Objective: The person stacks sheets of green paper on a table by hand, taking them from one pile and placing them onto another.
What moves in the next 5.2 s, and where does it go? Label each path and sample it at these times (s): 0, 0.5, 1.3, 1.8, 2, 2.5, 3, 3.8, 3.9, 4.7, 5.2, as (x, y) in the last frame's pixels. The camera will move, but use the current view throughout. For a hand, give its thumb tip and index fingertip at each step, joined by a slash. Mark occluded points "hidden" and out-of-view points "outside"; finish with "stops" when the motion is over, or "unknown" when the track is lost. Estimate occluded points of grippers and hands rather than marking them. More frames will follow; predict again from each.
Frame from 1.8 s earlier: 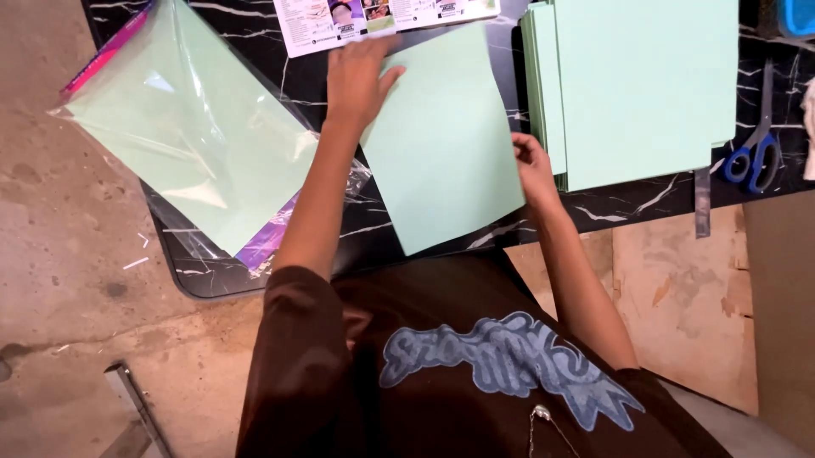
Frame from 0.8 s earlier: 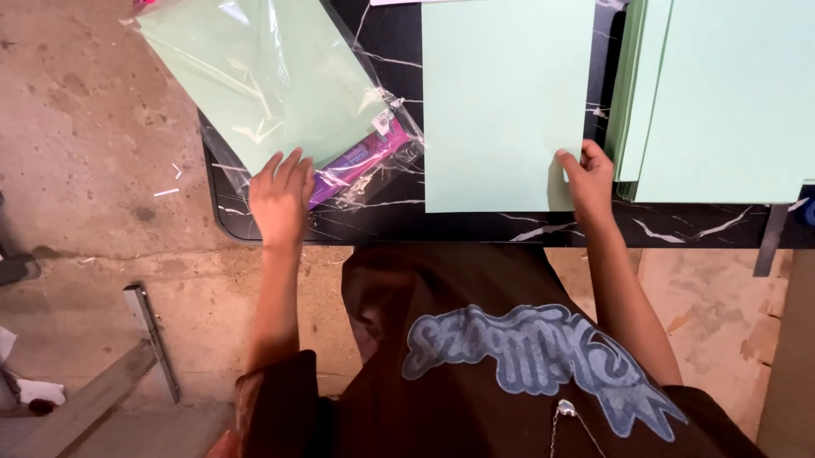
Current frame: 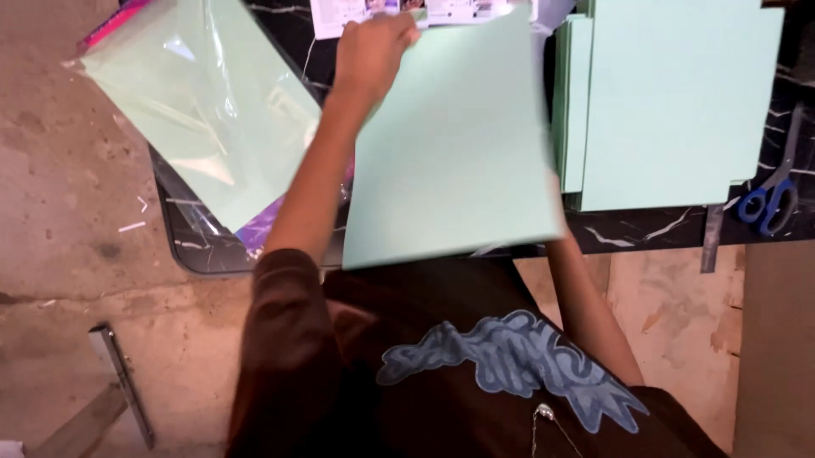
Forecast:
light green paper sheet: (204, 104) (204, 104) (204, 104) (216, 118) (232, 130) (420, 171) (450, 151) stops
light green paper sheet: hidden hidden hidden hidden hidden (206, 109) (206, 109) (206, 109) (206, 109) (219, 111) (462, 240)
left hand: (415, 32)/(404, 34) (369, 97)/(349, 64) (278, 210)/(238, 190) (283, 203)/(277, 189) (290, 221)/(283, 220) (381, 55)/(376, 50) (430, 69)/(421, 34) (278, 203)/(267, 185) (272, 202)/(265, 192) (253, 205)/(242, 203) (389, 140)/(421, 122)
right hand: (519, 181)/(516, 177) (506, 170)/(505, 165) (511, 166)/(510, 163) (512, 165)/(510, 163) (511, 166)/(509, 163) (512, 174)/(511, 153) (502, 172)/(504, 160) (503, 176)/(511, 175) stops

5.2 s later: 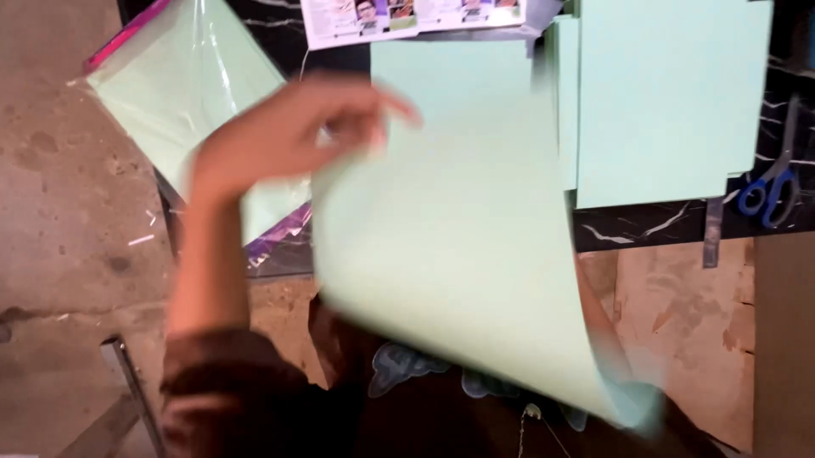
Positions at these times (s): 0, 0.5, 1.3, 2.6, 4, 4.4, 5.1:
light green paper sheet: (452, 242) (444, 154) (445, 139) hidden hidden hidden hidden
light green paper sheet: (191, 95) (191, 95) (193, 139) (438, 168) (450, 146) (450, 146) hidden
light green paper sheet: hidden hidden hidden (206, 131) (213, 132) (242, 153) (439, 154)
left hand: (376, 145)/(408, 126) (420, 65)/(447, 53) (280, 223)/(255, 203) (427, 80)/(419, 78) (271, 215)/(255, 193) (296, 258)/(306, 222) (440, 59)/(442, 52)
right hand: (500, 175)/(511, 173) (503, 176)/(505, 167) (512, 168)/(514, 163) (516, 165)/(503, 168) (521, 160)/(523, 140) (521, 161)/(523, 141) (533, 162)/(519, 147)

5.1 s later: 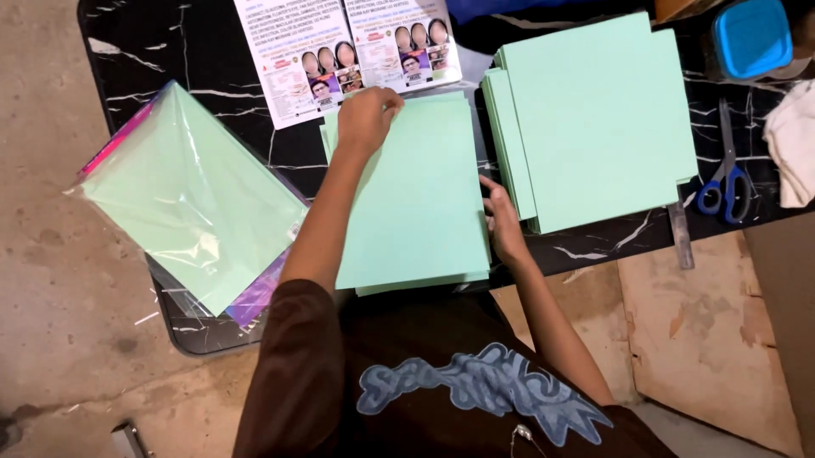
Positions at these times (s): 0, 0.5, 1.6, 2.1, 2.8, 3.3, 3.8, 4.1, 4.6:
light green paper sheet: (194, 197) (194, 197) (207, 206) (399, 217) (418, 191) (406, 187) stops
left hand: (397, 112)/(399, 106) (256, 262)/(246, 245) (256, 292)/(256, 285) (355, 144)/(355, 135) (372, 114)/(362, 86) (249, 275)/(244, 267) (247, 294)/(238, 257) (258, 291)/(245, 258) (241, 295)/(234, 269)
right hand: (495, 190)/(482, 177) (479, 200)/(483, 174) (476, 204)/(481, 177) (473, 206)/(480, 200) stops

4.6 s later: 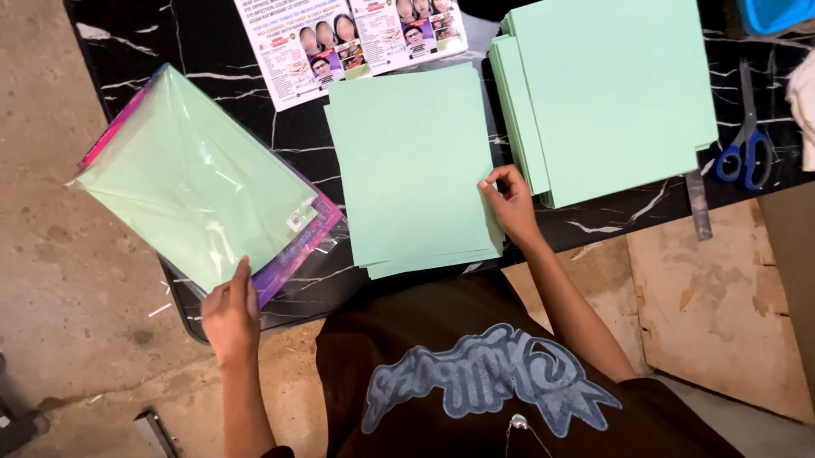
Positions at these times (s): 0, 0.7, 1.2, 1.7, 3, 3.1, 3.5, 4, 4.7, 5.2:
light green paper sheet: (200, 182) (384, 227) (445, 167) (418, 168) (427, 176) (427, 176) (427, 176) hidden hidden hidden
light green paper sheet: hidden (195, 178) (195, 178) (195, 178) (195, 178) (195, 178) (236, 221) (417, 207) (405, 190) (422, 182)
left hand: (250, 283)/(242, 258) (314, 160)/(324, 146) (383, 96)/(388, 85) (277, 189)/(255, 164) (274, 258)/(223, 233) (277, 259)/(227, 234) (290, 310)/(282, 283) (361, 133)/(363, 122) (271, 239)/(246, 228) (286, 257)/(254, 233)
right hand: (481, 184)/(490, 183) (481, 186)/(490, 187) (498, 204)/(497, 190) (486, 188)/(496, 171) (491, 195)/(504, 157) (491, 195)/(504, 157) (489, 190)/(503, 157) (490, 198)/(500, 165) (491, 193)/(494, 190) (493, 195)/(504, 172)

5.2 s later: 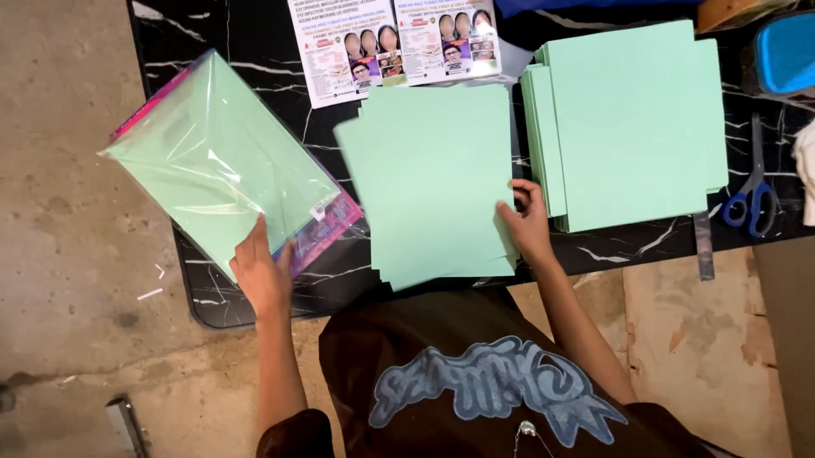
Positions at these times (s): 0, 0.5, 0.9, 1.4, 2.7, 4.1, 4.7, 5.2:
light green paper sheet: (223, 165) (222, 167) (241, 176) (426, 202) (412, 176) (427, 159) hidden hidden
light green paper sheet: hidden hidden hidden (211, 170) (211, 170) (399, 292) (428, 173) (437, 167)
left hand: (290, 245)/(262, 217) (266, 242)/(243, 224) (290, 276)/(287, 253) (397, 119)/(398, 106) (290, 248)/(274, 234) (369, 260)/(387, 249) (399, 93)/(399, 63) (251, 264)/(246, 243)
right hand: (499, 205)/(511, 184) (507, 201)/(512, 179) (504, 202)/(510, 180) (502, 203)/(498, 191) (492, 199)/(496, 197) (495, 197)/(506, 197) (498, 203)/(502, 198) (501, 199)/(513, 182)

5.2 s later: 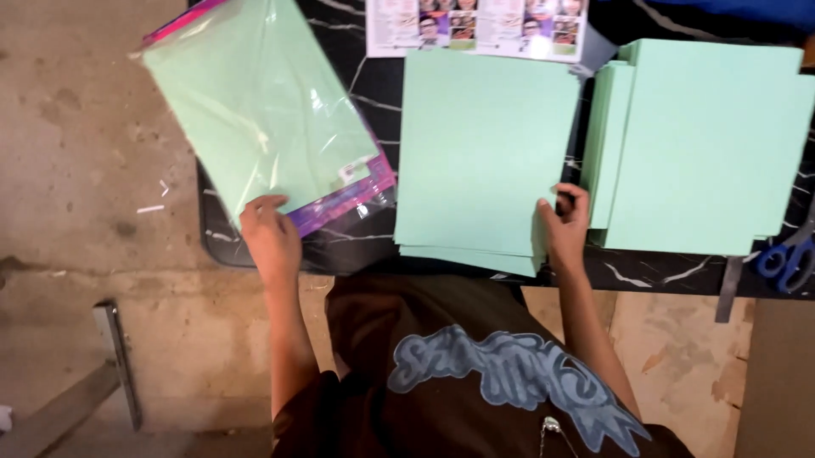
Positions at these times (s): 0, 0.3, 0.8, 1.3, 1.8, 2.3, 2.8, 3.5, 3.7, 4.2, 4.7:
light green paper sheet: (259, 108) (259, 108) (251, 122) (271, 129) (471, 209) (476, 165) (486, 156) (486, 156) (486, 156) hidden hidden
light green paper sheet: hidden hidden hidden hidden (259, 114) (259, 114) (259, 114) (256, 116) (268, 136) (487, 203) (485, 165)
left hand: (276, 216)/(276, 194) (312, 216)/(286, 184) (295, 202)/(282, 175) (315, 231)/(312, 208) (490, 114)/(490, 101) (481, 70)/(481, 36) (296, 216)/(293, 205) (293, 198)/(289, 193) (313, 234)/(309, 231) (480, 128)/(473, 114) (470, 87)/(464, 71)
right hand: (542, 203)/(558, 188) (543, 203)/(561, 184) (542, 204)/(560, 184) (543, 202)/(561, 182) (542, 207)/(549, 193) (535, 212)/(539, 209) (538, 209)/(541, 204) (534, 207)/(541, 206) (534, 207)/(541, 206) (545, 206)/(542, 202) (535, 209)/(544, 211)

